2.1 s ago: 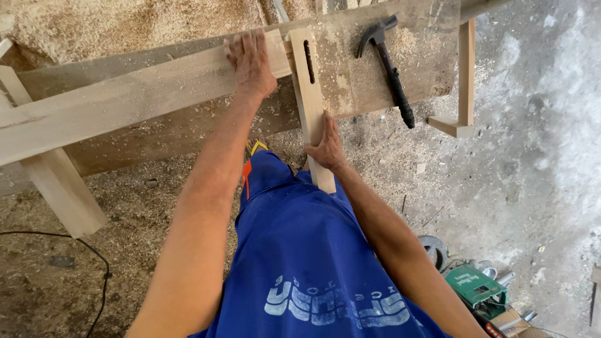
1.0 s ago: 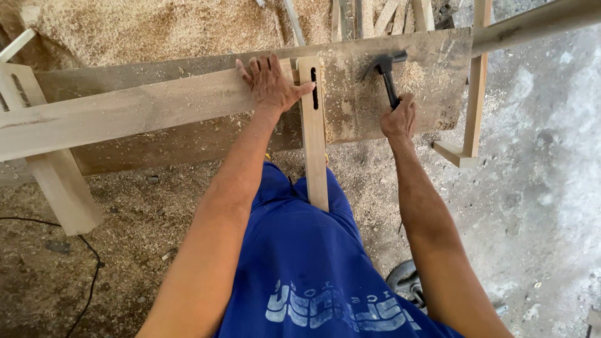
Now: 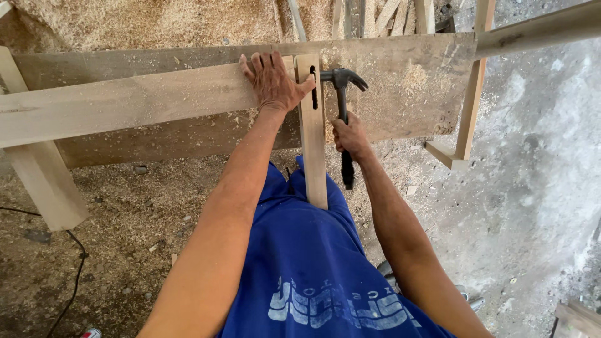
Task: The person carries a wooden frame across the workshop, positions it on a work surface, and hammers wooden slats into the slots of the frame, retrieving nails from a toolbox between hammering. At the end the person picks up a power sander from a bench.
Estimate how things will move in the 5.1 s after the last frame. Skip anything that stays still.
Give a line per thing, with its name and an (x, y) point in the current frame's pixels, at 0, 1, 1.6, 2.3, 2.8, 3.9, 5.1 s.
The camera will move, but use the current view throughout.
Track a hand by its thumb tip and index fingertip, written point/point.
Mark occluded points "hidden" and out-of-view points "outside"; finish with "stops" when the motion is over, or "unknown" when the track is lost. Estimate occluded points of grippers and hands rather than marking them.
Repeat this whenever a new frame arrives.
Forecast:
black claw hammer: (343, 116) (346, 109) (343, 114) (347, 109) (347, 101) (334, 134) (340, 139)
short slotted wooden slat: (313, 131) (311, 132) (309, 132) (306, 131) (304, 132) (302, 130) (299, 128)
long wooden frame: (146, 99) (138, 101) (137, 101) (125, 101) (121, 102) stops
left hand: (310, 81)/(280, 59) (305, 78)/(274, 57) (303, 78)/(273, 56) (297, 74)/(263, 54) (297, 78)/(264, 56) (294, 71)/(259, 49) (292, 78)/(255, 49)
right hand: (334, 121)/(338, 124) (336, 114)/(340, 116) (334, 117)/(339, 122) (339, 114)/(341, 115) (339, 108)/(342, 108) (327, 138)/(330, 141) (331, 143)/(334, 145)

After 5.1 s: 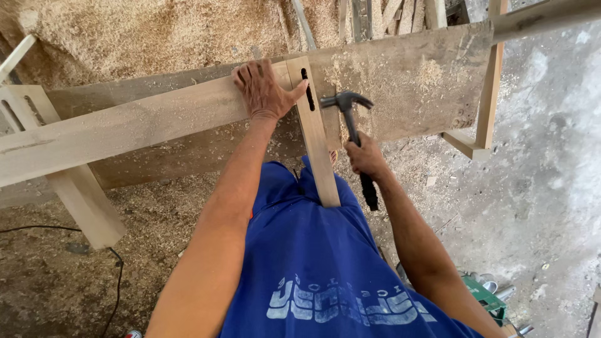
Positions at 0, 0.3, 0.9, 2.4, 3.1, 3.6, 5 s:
black claw hammer: (356, 141) (347, 140) (348, 138) (329, 29) (350, 108) (342, 113) (360, 105)
short slotted wooden slat: (315, 133) (314, 134) (315, 134) (317, 135) (316, 136) (315, 135) (300, 130)
long wooden frame: (143, 122) (139, 124) (136, 123) (128, 126) (134, 125) (137, 123) (175, 127)
left hand: (304, 85)/(266, 60) (302, 85)/(266, 59) (302, 85)/(267, 65) (307, 88)/(269, 68) (305, 88)/(266, 63) (304, 86)/(266, 64) (376, 226)/(379, 223)
right hand: (347, 145)/(350, 147) (342, 145)/(347, 147) (342, 142)/(345, 142) (318, 35)/(316, 37) (338, 107)/(348, 109) (332, 109)/(345, 107) (397, 230)/(401, 229)

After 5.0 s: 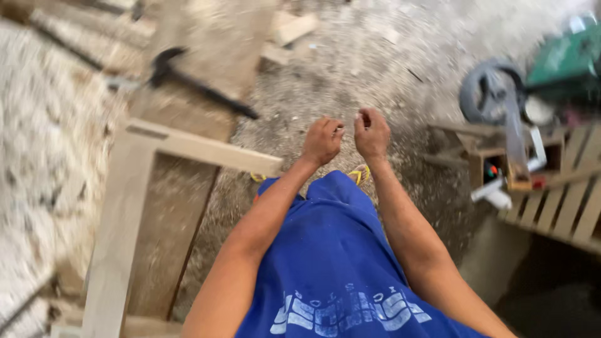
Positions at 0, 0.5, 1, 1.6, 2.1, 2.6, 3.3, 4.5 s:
hand saw with wooden handle: (515, 136) (515, 136) (515, 136) (525, 147) (563, 144) (557, 153) (560, 149) (560, 149)
left hand: (342, 131)/(341, 126) (474, 175)/(472, 172) (513, 175)/(508, 172) (531, 159)/(521, 156) (525, 152)/(520, 152) (494, 156)/(487, 154) (502, 158)/(495, 157) (535, 167)/(532, 166)
right hand: (357, 113)/(361, 108) (507, 185)/(507, 186) (541, 188)/(545, 191) (564, 163)/(563, 165) (596, 166)/(594, 165) (592, 167)/(588, 172) (587, 172)/(598, 177) (567, 156)/(562, 152)

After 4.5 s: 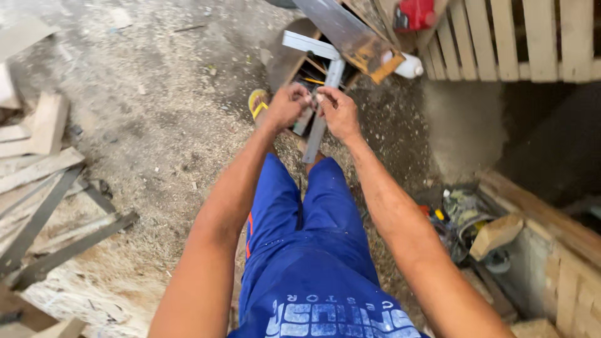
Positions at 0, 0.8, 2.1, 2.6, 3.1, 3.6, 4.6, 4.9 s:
small metal nail: (311, 97) hidden hidden outside outside outside hidden hidden
left hand: (319, 93)/(316, 94) (139, 234)/(141, 230) outside outside outside outside (22, 331)/outside (19, 335)/outside
right hand: (307, 82)/(306, 73) (134, 235)/(120, 238) (15, 299)/(20, 285) outside outside outside outside/(4, 323) (6, 308)/(25, 310)

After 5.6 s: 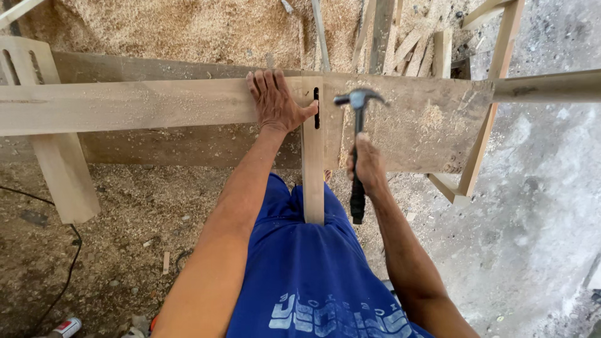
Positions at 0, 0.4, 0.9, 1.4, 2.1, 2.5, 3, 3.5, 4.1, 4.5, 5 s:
black claw hammer: (359, 143) (374, 115) (397, 131) (411, 137) (336, 124) (331, 128) (334, 122) (327, 124) (330, 119) (350, 115) (344, 139)
small metal nail: hidden hidden hidden hidden hidden hidden hidden hidden hidden (327, 132) (322, 156)
left hand: (313, 105)/(277, 70) (314, 104)/(278, 68) (315, 105)/(279, 70) (314, 104)/(278, 68) (319, 102)/(276, 66) (321, 104)/(281, 75) (317, 98)/(278, 65) (323, 99)/(276, 63) (316, 98)/(276, 61) (319, 141)/(323, 127) (317, 163)/(319, 158)
right hand: (362, 136)/(351, 151) (371, 136)/(363, 148) (376, 155)/(365, 154) (372, 158)/(364, 161) (337, 126)/(341, 128) (328, 133)/(337, 141) (331, 131)/(340, 137) (323, 131)/(334, 133) (328, 124)/(332, 131) (356, 111)/(339, 122) (345, 136)/(332, 146)

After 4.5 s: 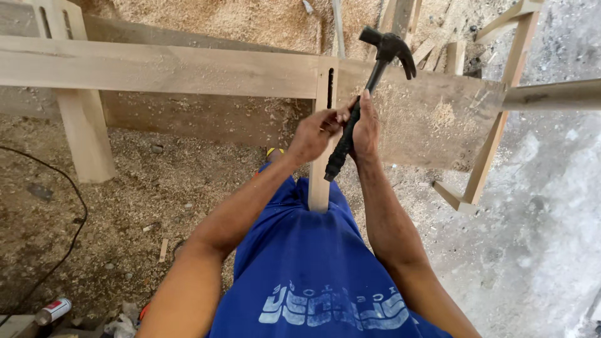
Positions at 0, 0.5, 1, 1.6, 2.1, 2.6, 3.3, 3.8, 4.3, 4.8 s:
black claw hammer: (364, 99) (357, 124) (360, 132) (364, 122) (348, 127) (347, 126) (371, 142) (367, 150) (358, 149) (391, 130)
long wooden frame: (160, 69) (160, 69) (160, 69) (160, 69) (160, 69) (160, 69) (182, 67) (177, 66) stops
small metal nail: (340, 116) (332, 143) (315, 86) (318, 89) (318, 90) (320, 90) hidden hidden hidden hidden
left hand: (331, 127)/(336, 114) (327, 150)/(329, 146) (314, 83)/(313, 83) (316, 88)/(317, 87) (314, 90)/(316, 87) (316, 90)/(317, 89) (293, 83)/(269, 34) (276, 100)/(279, 45) (277, 99)/(280, 46) (317, 106)/(286, 44)
right hand: (371, 95)/(353, 106) (358, 121)/(344, 132) (357, 134)/(355, 148) (361, 133)/(361, 142) (343, 136)/(349, 146) (341, 135)/(349, 143) (380, 132)/(366, 143) (373, 138)/(361, 150) (362, 135)/(351, 150) (380, 155)/(369, 144)

